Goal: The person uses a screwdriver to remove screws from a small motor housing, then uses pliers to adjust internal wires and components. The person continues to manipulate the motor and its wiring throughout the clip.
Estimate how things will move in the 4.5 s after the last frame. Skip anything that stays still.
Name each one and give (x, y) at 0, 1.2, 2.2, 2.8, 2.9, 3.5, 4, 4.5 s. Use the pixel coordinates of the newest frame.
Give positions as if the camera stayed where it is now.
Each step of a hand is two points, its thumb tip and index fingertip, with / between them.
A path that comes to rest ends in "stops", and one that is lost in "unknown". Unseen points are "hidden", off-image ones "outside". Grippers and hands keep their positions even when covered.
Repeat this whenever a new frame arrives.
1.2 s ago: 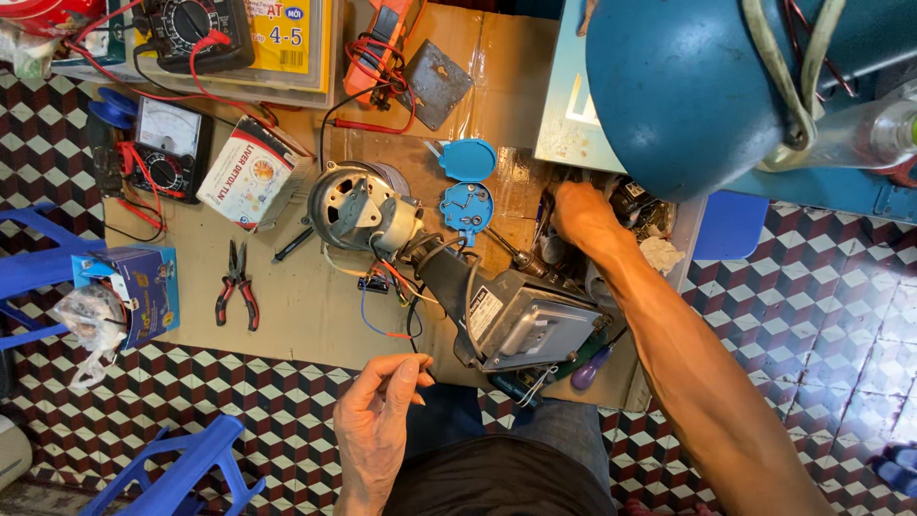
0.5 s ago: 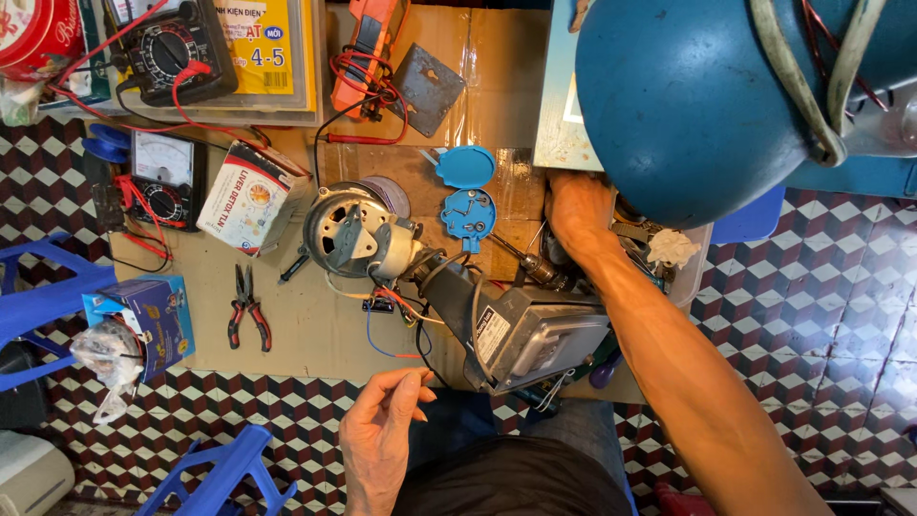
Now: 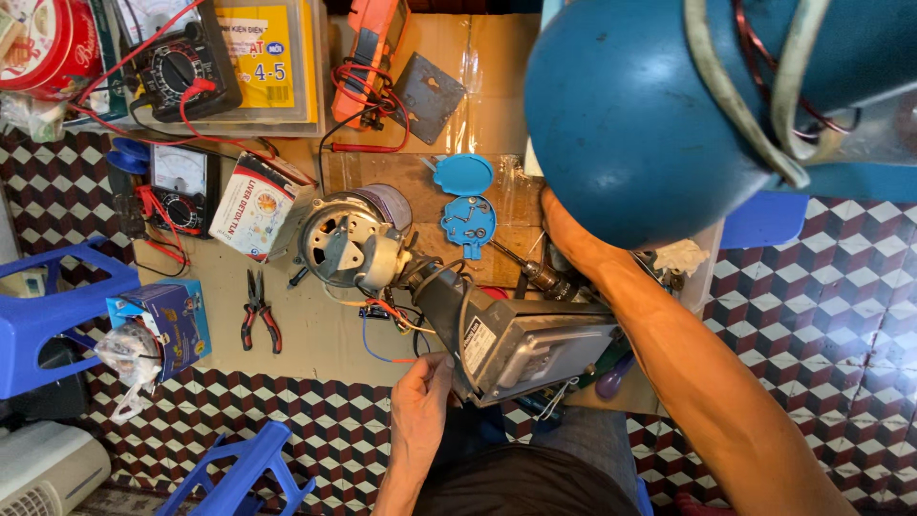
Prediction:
left hand: (448, 363)/(459, 362) (593, 425)/(591, 419) (712, 407)/(697, 380) (648, 411)/(635, 388) (644, 412)/(633, 389) (617, 399)/(606, 376) (619, 396)/(608, 374) (617, 392)/(604, 367)
right hand: (551, 197)/(552, 184) (619, 181)/(670, 153) (878, 255)/(882, 243) (677, 192)/(671, 188) (679, 194)/(671, 192) (684, 192)/(678, 186) (667, 196)/(674, 178) (666, 195)/(669, 165)

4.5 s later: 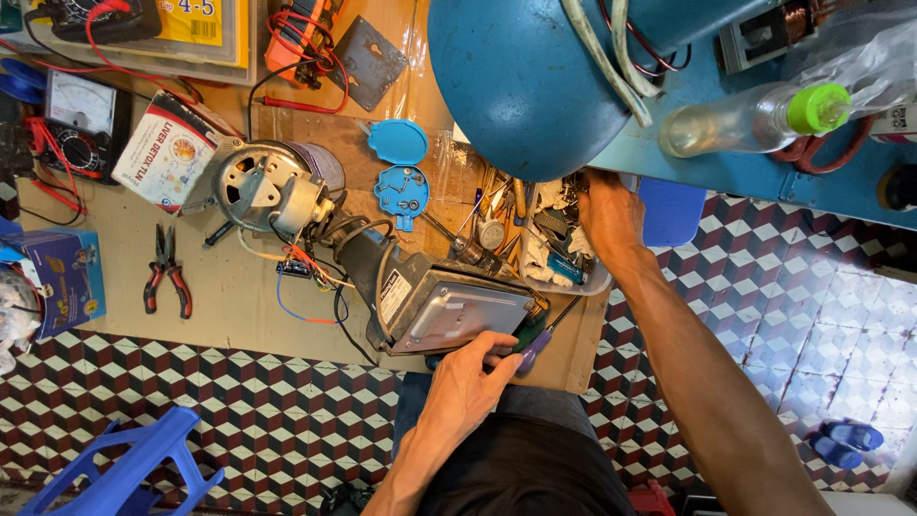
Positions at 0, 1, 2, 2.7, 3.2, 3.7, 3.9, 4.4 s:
purple-handled screwdriver: (546, 335) (546, 335) (546, 335) (546, 335) (546, 335) (546, 342) (544, 346) (669, 399)
small metal screw: hidden hidden (595, 197) (615, 272) (591, 267) (587, 282) (583, 285) (606, 298)
left hand: (518, 361)/(510, 341) (516, 359)/(509, 338) (543, 343)/(543, 321) (616, 289)/(618, 262) (579, 278)/(575, 244) (576, 293)/(588, 264) (571, 297)/(585, 267) (585, 310)/(593, 289)
right hand: (580, 194)/(584, 167) (581, 193)/(587, 183) (595, 206)/(599, 191) (614, 280)/(624, 263) (599, 318)/(595, 320) (532, 327)/(544, 340) (537, 328)/(543, 333) (677, 394)/(649, 367)

